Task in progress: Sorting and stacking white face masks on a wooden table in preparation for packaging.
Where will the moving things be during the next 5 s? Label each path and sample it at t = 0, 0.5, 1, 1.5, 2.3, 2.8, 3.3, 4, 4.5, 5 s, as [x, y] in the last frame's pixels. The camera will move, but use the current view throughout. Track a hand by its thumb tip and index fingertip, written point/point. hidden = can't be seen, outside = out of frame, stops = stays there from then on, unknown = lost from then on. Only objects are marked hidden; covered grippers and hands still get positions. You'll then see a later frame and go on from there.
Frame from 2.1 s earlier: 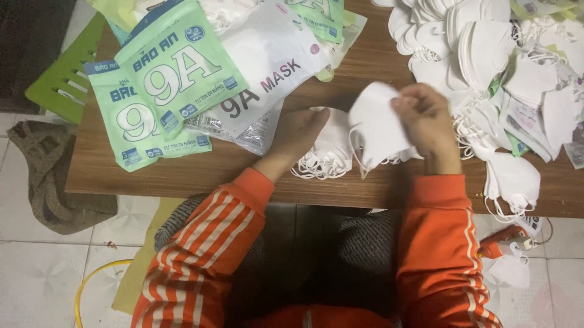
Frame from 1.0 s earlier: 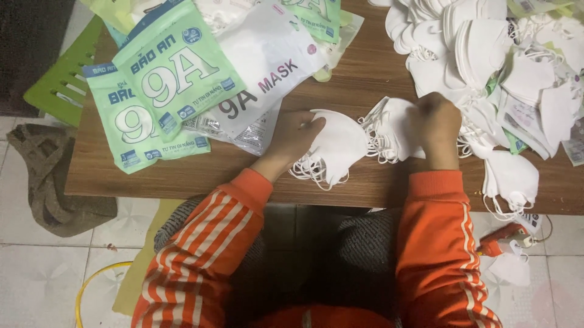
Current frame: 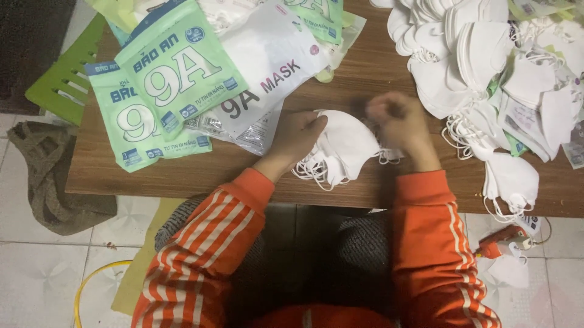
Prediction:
white face mask: hidden [399, 128] [399, 120] [345, 146] [340, 140] [338, 141] [338, 142] hidden hidden hidden
white face mask: hidden hidden hidden [407, 127] [398, 129] [396, 129] [396, 125] [344, 147] stops
white face mask: hidden hidden hidden hidden hidden hidden hidden [405, 126] [396, 128] [395, 118]
left hand: [322, 118]/[323, 131] [320, 116]/[320, 133] [329, 118]/[328, 128] [330, 115]/[330, 123] [319, 117]/[315, 115] [319, 118]/[316, 113] [318, 119]/[315, 116] [328, 119]/[327, 120] stops
right hand: [366, 113]/[367, 107] [404, 126]/[415, 112] [415, 96]/[424, 91] [341, 122]/[344, 114] [404, 126]/[417, 112] [413, 121]/[413, 114] [409, 112]/[411, 106] [337, 134]/[341, 120] [395, 126]/[412, 111] [413, 97]/[420, 94]

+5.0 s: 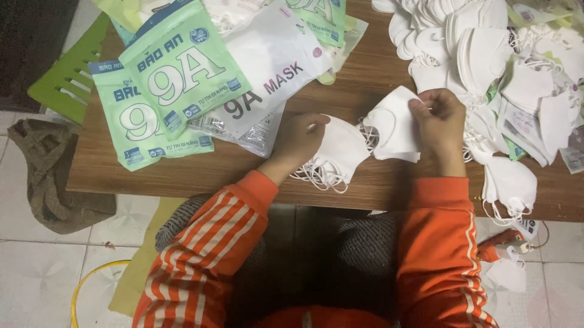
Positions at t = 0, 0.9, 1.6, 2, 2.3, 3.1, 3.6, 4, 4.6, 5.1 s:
stack of white face masks: [332, 157] [328, 155] [332, 167] [333, 157] [335, 155] [328, 155] [331, 158] [337, 157] [327, 162] [322, 164]
white face mask: [395, 121] [351, 142] [354, 158] [378, 140] [396, 132] [340, 145] [343, 148] [341, 153] hidden hidden
white face mask: hidden hidden [396, 122] [395, 125] [394, 127] [392, 131] [399, 125] [372, 142] [342, 149] [339, 151]
left hand: [320, 121]/[329, 119] [320, 115]/[325, 121] [331, 119]/[334, 126] [326, 109]/[330, 125] [323, 109]/[324, 121] [327, 118]/[316, 110] [318, 126]/[328, 122] [343, 104]/[341, 120] [328, 126]/[324, 131] [326, 130]/[323, 135]
right hand: [413, 100]/[420, 97] [369, 124]/[362, 118] [364, 137]/[364, 136] [394, 125]/[390, 124] [414, 128]/[408, 111] [394, 126]/[406, 118] [395, 129]/[406, 119] [371, 143]/[371, 129] [307, 252]/[311, 250] [306, 270]/[302, 262]

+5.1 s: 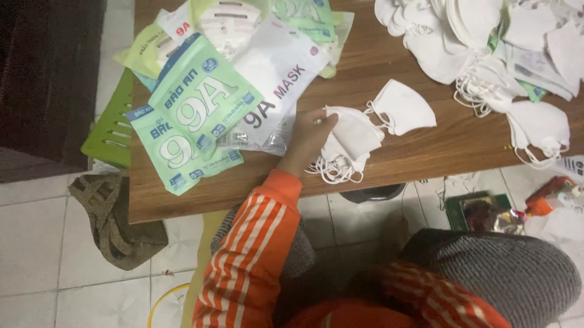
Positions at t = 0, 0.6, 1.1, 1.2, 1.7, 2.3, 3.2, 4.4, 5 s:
white face mask: [356, 134] [356, 131] [361, 110] [375, 101] [350, 136] [345, 133] [352, 116] hidden hidden
white face mask: [404, 108] [404, 108] [404, 108] [404, 108] [404, 108] [398, 106] [412, 78] [361, 118] [359, 120]
white face mask: hidden hidden hidden hidden hidden hidden [404, 111] [396, 93] [394, 84]
left hand: [339, 117]/[337, 123] [338, 114]/[336, 123] [336, 94]/[339, 112] [331, 92]/[339, 110] [344, 108]/[338, 115] [327, 116]/[324, 116] [331, 92]/[333, 97] [336, 98]/[338, 99] [339, 98]/[337, 100]
right hand: [352, 255]/[346, 249] [352, 140]/[363, 105] [358, 101]/[363, 92] [379, 91]/[379, 81] [352, 118]/[350, 113] [400, 109]/[411, 92] [415, 80]/[421, 75] [406, 86]/[418, 81] [405, 86]/[411, 80]

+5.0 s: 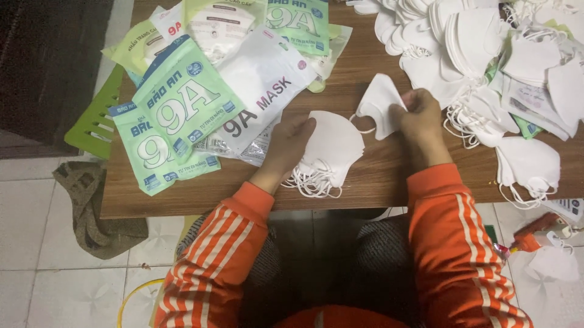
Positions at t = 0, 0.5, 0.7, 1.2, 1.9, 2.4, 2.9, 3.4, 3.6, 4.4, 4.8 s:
stack of white face masks: [327, 164] [327, 169] [326, 169] [328, 165] [398, 127] [397, 135] stops
white face mask: [381, 106] [342, 143] [336, 140] [310, 110] [317, 119] [332, 136] [328, 136] [328, 136] [329, 137] [315, 138] hidden
white face mask: hidden hidden hidden hidden hidden [409, 129] [404, 119] [401, 126] [403, 126] [352, 139] [337, 144]
left hand: [317, 117]/[318, 117] [314, 115]/[317, 114] [313, 115]/[317, 114] [286, 101]/[286, 97] [284, 103]/[289, 94] [310, 115]/[312, 110] [311, 119]/[313, 114] [315, 117]/[315, 112] [317, 117]/[318, 112] [318, 116]/[319, 115] [314, 116]/[323, 117]
right hand: [392, 108]/[399, 103] [345, 137]/[346, 123] [339, 133]/[343, 122] [343, 109]/[348, 104] [382, 137]/[385, 130] [409, 131]/[428, 116] [431, 104]/[436, 102] [407, 122]/[412, 110] [405, 126]/[416, 110] [362, 119]/[366, 107] [340, 122]/[343, 113]

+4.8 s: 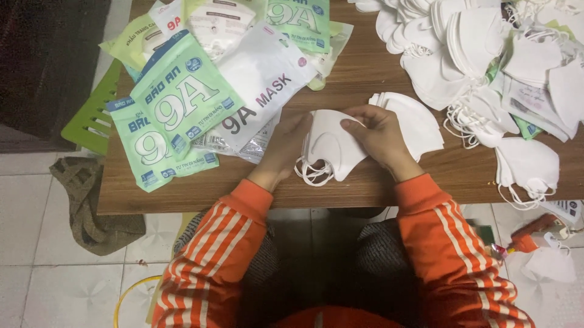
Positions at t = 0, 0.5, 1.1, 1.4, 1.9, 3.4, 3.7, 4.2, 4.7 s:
white face mask: [411, 125] [402, 123] [399, 127] [397, 127] [391, 120] [333, 145] hidden hidden hidden
white face mask: hidden hidden hidden hidden hidden [402, 132] [354, 153] [340, 154] [339, 150]
left hand: [313, 114]/[323, 115] [311, 125]/[311, 103] [312, 128]/[325, 121] [315, 129]/[325, 123] [319, 123]/[325, 123] [316, 122]/[314, 124] [325, 123]/[326, 125] [328, 127]/[331, 130] [320, 124]/[322, 128]
right hand: [339, 120]/[343, 111] [403, 115]/[409, 99] [412, 119]/[416, 110] [405, 129]/[408, 117] [404, 107]/[410, 99] [404, 119]/[412, 109] [351, 140]/[354, 131] [334, 142]/[336, 135] [404, 134]/[411, 115]

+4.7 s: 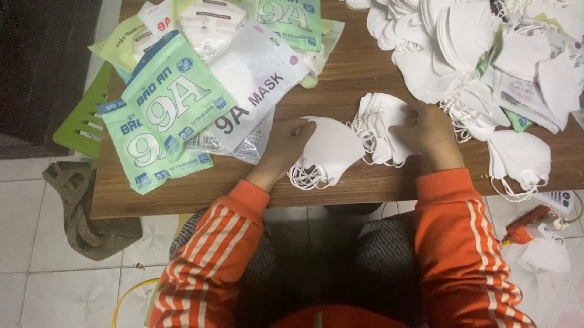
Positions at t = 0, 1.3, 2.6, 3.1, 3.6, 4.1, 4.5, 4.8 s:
white face mask: [395, 126] [410, 113] [322, 149] hidden hidden hidden hidden hidden
white face mask: hidden hidden [361, 117] [339, 150] [335, 146] [332, 147] [330, 142] hidden
white face mask: hidden hidden hidden [398, 117] [388, 119] [389, 118] [385, 109] [339, 142]
right hand: [396, 130]/[403, 111] [431, 93]/[442, 87] [375, 100]/[378, 94] [335, 132]/[338, 126] [387, 108]/[394, 97] [399, 118]/[412, 95] [404, 91]/[409, 87] [348, 127]/[349, 120]

